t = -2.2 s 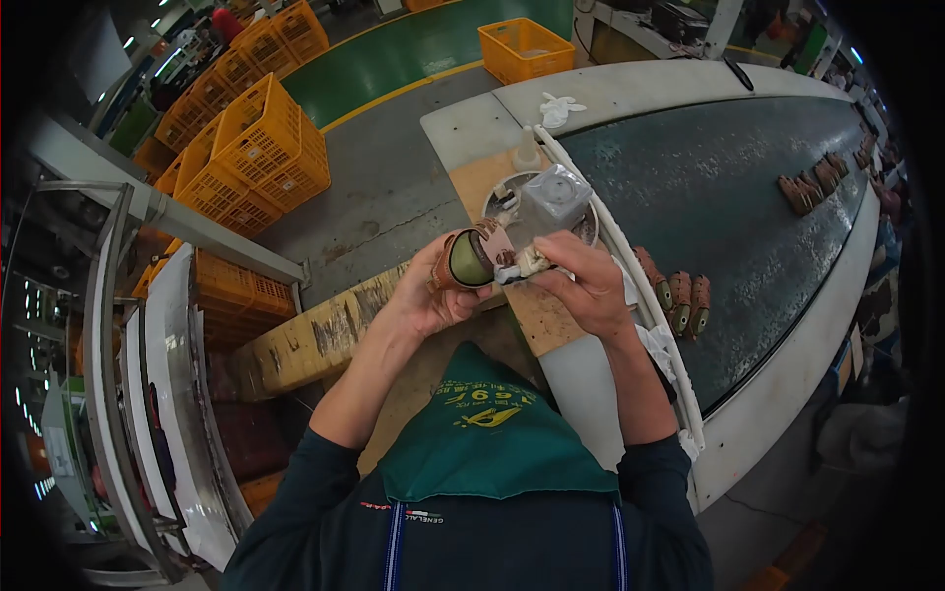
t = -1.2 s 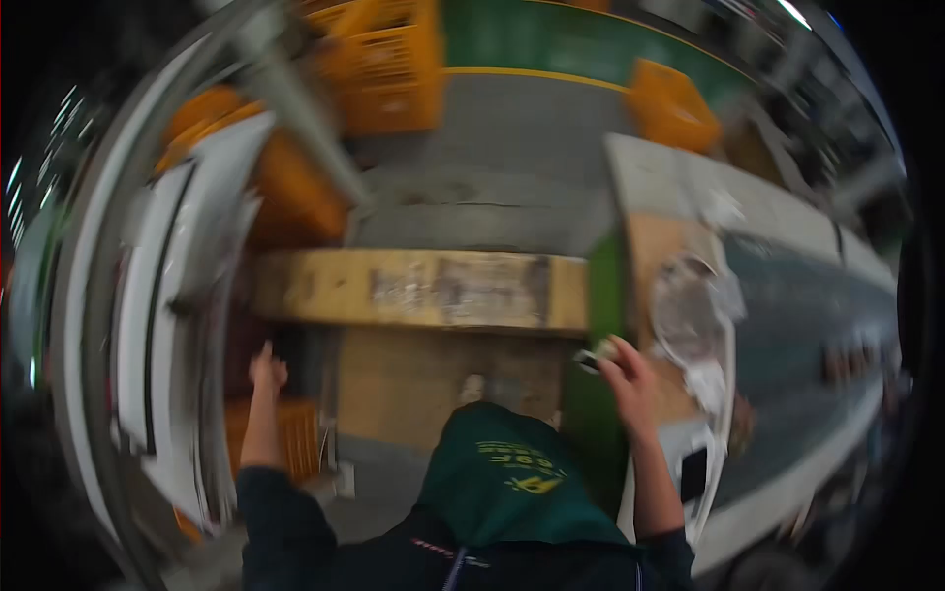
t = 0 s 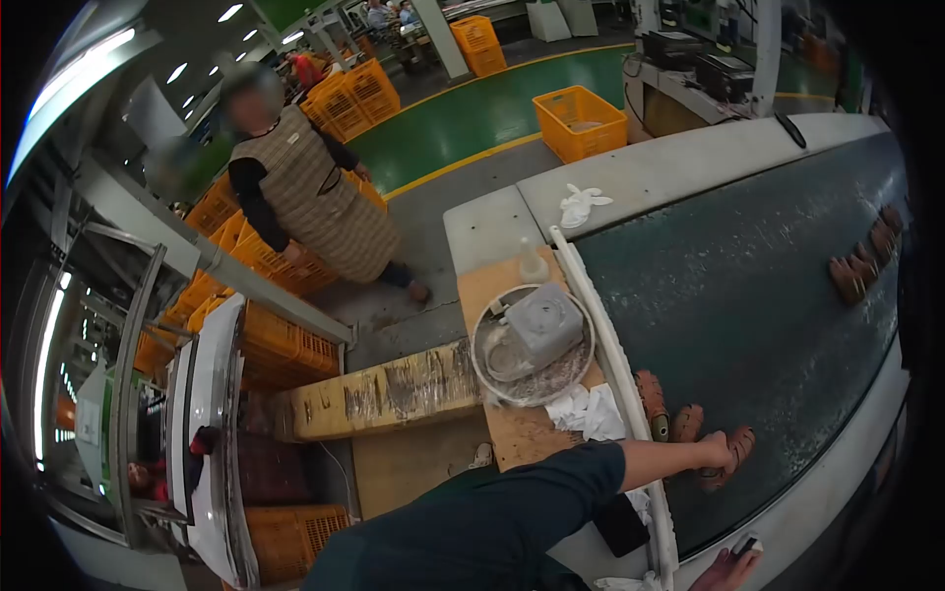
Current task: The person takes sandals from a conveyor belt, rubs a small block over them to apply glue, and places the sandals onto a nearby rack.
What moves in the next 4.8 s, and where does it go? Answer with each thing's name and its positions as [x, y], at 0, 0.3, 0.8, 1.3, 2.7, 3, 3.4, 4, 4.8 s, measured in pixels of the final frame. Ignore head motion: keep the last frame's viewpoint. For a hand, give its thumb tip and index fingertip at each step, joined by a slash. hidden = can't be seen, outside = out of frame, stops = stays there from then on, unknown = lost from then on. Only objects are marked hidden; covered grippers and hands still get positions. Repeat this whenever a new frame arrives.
small glue applicator block: [747, 548] [679, 482] [493, 355] [524, 383] [479, 382] [441, 392] [436, 373] [395, 424] [456, 321]
brown and green sandal: [728, 457] [569, 471] [371, 412] [395, 386] [450, 415] [450, 401] [421, 426] [409, 396] [392, 415]
left hand: [717, 465]/[721, 443] [546, 488]/[590, 470] [368, 418]/[388, 414] [391, 407]/[411, 387] [454, 397]/[454, 372] [445, 406]/[454, 368] [398, 452]/[441, 409] [402, 367]/[431, 383] [373, 421]/[420, 385]
right hand: [742, 542]/[748, 531] [688, 494]/[695, 478] [495, 364]/[504, 346] [523, 382]/[546, 372] [485, 401]/[496, 357] [448, 412]/[454, 365] [441, 393]/[448, 348] [409, 439]/[402, 400] [466, 343]/[476, 297]

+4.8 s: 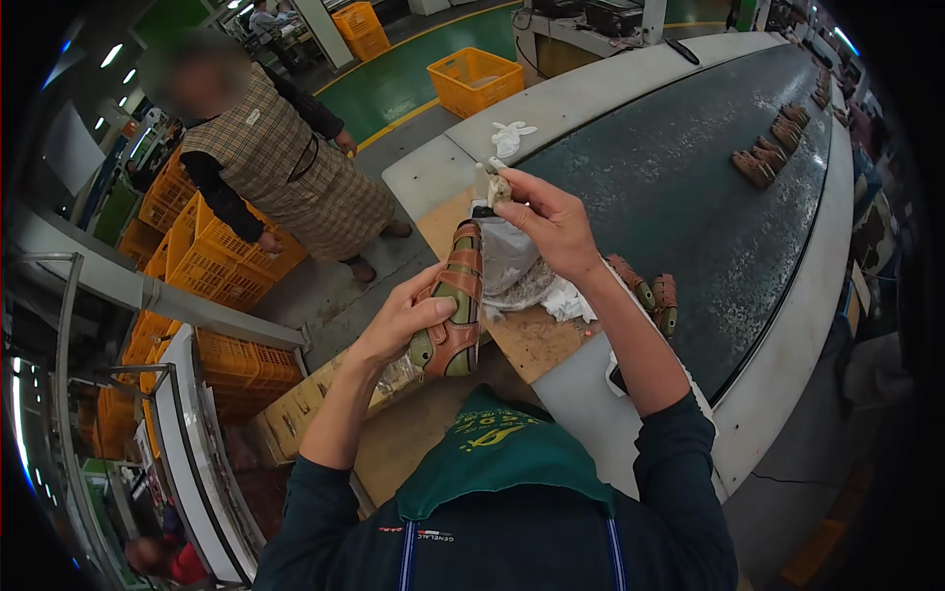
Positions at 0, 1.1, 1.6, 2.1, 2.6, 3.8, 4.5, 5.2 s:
small glue applicator block: [492, 197] [419, 301] [391, 342] [360, 345] [441, 317] [614, 322] [728, 349] [577, 300]
brown and green sandal: [453, 303] [366, 341] [270, 459] hidden hidden hidden hidden hidden
brown and green sandal: [664, 304] [664, 304] [664, 304] [664, 304] [664, 304] [664, 304] [674, 309] [495, 330]
left hand: [451, 300]/[466, 270] [337, 329]/[369, 326] [267, 450]/[273, 457] [264, 471]/[274, 474] [393, 412]/[398, 416] [499, 323]/[501, 332] [668, 329]/[668, 294] [496, 348]/[515, 333]
right hand: [507, 210]/[502, 175] [430, 309]/[417, 282] [394, 343]/[390, 324] [361, 345]/[362, 328] [445, 315]/[447, 299] [616, 326]/[618, 307] [737, 352]/[737, 341] [586, 297]/[587, 286]

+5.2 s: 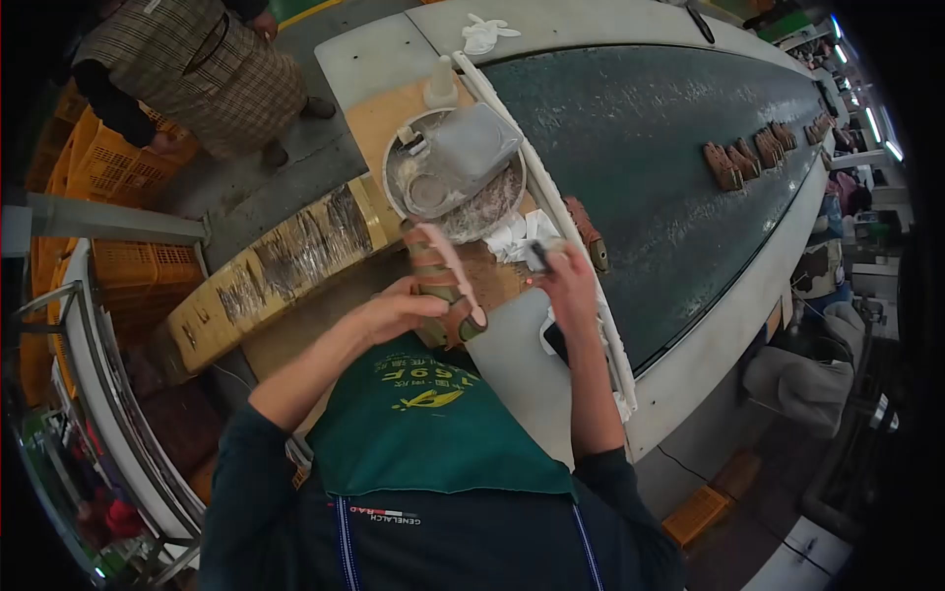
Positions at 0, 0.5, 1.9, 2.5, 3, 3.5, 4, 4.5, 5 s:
small glue applicator block: [545, 254] [437, 189] [540, 241] [538, 199] [507, 267] [431, 237] [274, 313] [253, 335] [590, 387]
brown and green sandal: [443, 284] [275, 279] [507, 320] [492, 351] [456, 306] [276, 330] [188, 411] [116, 461] hidden
left hand: [444, 311]/[466, 288] [305, 297]/[301, 273] [474, 275]/[497, 221] [453, 321]/[474, 247] [421, 225]/[454, 247] [291, 277]/[326, 267] [185, 409]/[190, 410] [237, 390]/[239, 390] [474, 310]/[478, 293]
right hand: [559, 255]/[559, 239] [434, 194]/[451, 180] [555, 262]/[556, 205] [556, 225]/[555, 159] [524, 297]/[520, 227] [439, 261]/[449, 214] [273, 318]/[272, 289] [252, 341]/[250, 310] [588, 402]/[605, 372]

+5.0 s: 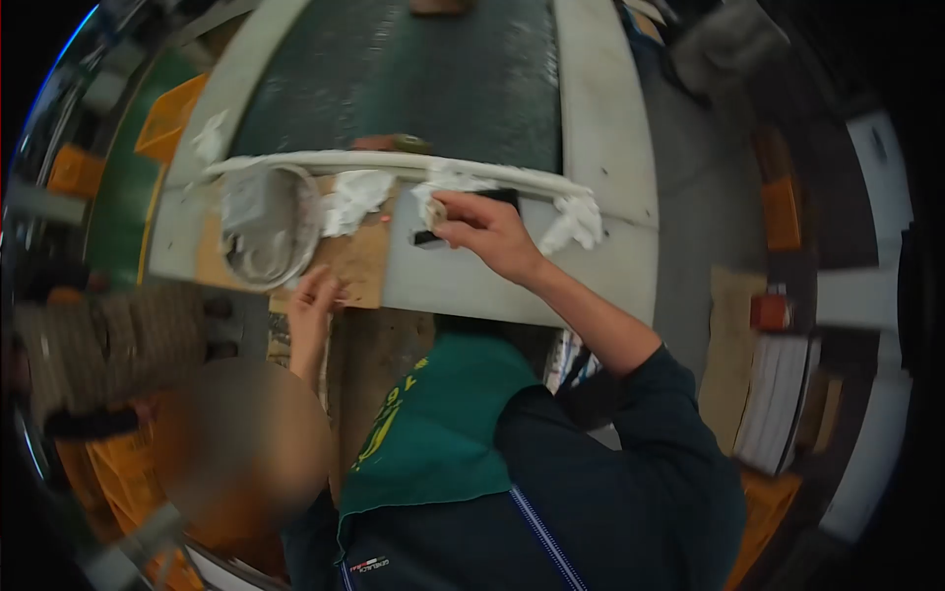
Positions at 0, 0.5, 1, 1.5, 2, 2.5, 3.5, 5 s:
small glue applicator block: [431, 220] [640, 214] [616, 193] [603, 197] [564, 168] [371, 184] [192, 225] [171, 224]
brown and green sandal: [391, 145] [391, 145] [406, 146] [403, 128] [404, 123] [290, 272] [221, 314] [232, 288]
left hand: [330, 280]/[329, 268] [404, 138]/[385, 150] [424, 147]/[408, 135] [421, 134]/[395, 132] [412, 111]/[410, 117] [306, 304]/[304, 262] [225, 304]/[185, 281] [244, 309]/[234, 266]
right hand: [441, 231]/[431, 197] [643, 221]/[644, 199] [622, 199]/[620, 182] [611, 200]/[609, 185] [570, 170]/[569, 155] [374, 179]/[366, 169] [201, 223]/[184, 205] [181, 213]/[163, 202]

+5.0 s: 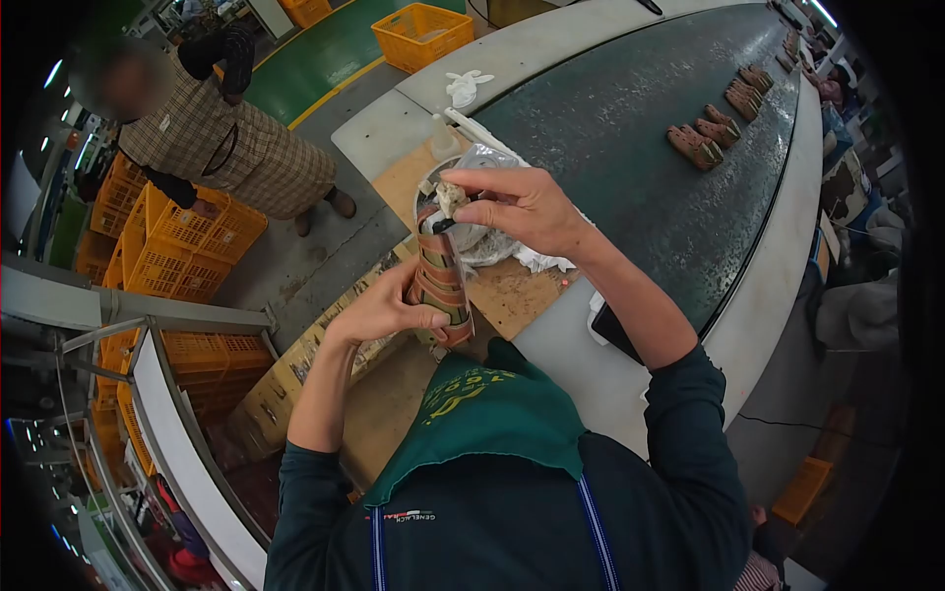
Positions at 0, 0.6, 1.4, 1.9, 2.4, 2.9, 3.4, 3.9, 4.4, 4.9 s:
small glue applicator block: [444, 207] [445, 238] [441, 267] [341, 360] [341, 354] [478, 338] [545, 321] [550, 308] [553, 306] [613, 321]
brown and green sandal: [442, 288] [421, 270] [353, 331] hidden hidden hidden hidden hidden hidden hidden
left hand: [445, 320]/[451, 267] [405, 231]/[433, 239] [341, 330]/[354, 322] [272, 489]/[272, 490] [316, 411]/[316, 401] [165, 561]/[106, 490] outside/[157, 531] [300, 477]/[141, 300] [207, 339]/[105, 221] [459, 296]/[454, 273]
right hand: [465, 213]/[447, 177] [468, 248]/[449, 208] [448, 272]/[446, 246] [339, 357]/[336, 342] [341, 355]/[343, 338] [481, 343]/[492, 324] [548, 327]/[555, 309] [557, 310]/[564, 292] [557, 310]/[566, 292] [617, 326]/[622, 311]

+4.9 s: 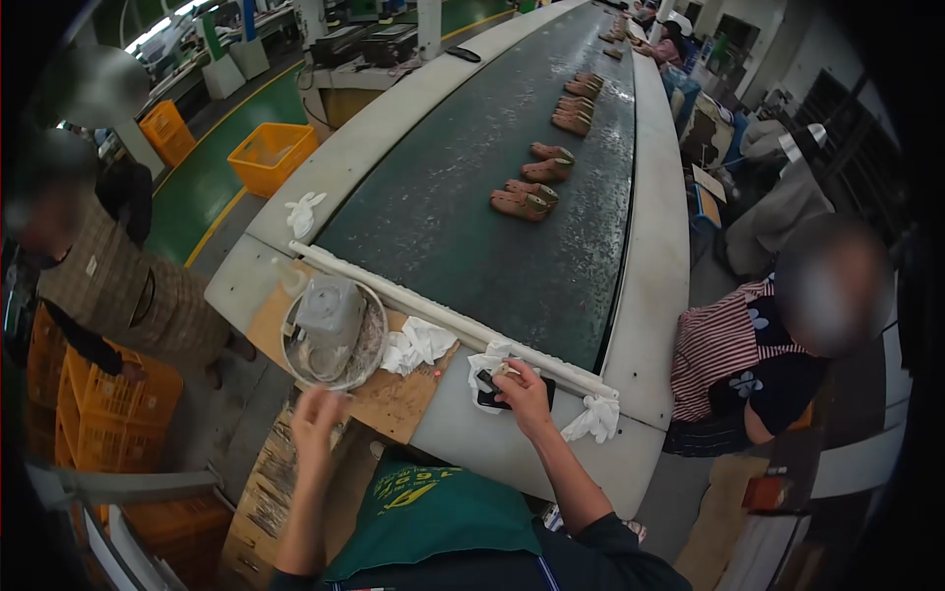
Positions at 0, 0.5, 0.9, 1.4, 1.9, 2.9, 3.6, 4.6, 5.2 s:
small glue applicator block: [495, 375] [564, 362] [569, 334] [577, 329] [475, 342] [351, 356] [349, 302] [322, 333] [311, 378]
brown and green sandal: [518, 205] [518, 205] [518, 205] [522, 222] [416, 380] [274, 427] [334, 376] [317, 428] [296, 402]
left hand: [335, 408]/[327, 389] [499, 283]/[497, 296] [528, 194]/[515, 213] [520, 228]/[521, 230] [414, 401]/[426, 376] [303, 430]/[277, 406] [338, 373]/[322, 333] [325, 448]/[331, 393] [277, 376]/[312, 379]
right hand: [499, 379]/[501, 362] [573, 363]/[572, 350] [577, 333]/[579, 325] [585, 330]/[588, 322] [483, 340]/[477, 332] [350, 352]/[354, 342] [359, 305]/[346, 277] [336, 336]/[318, 305] [330, 385]/[305, 347]

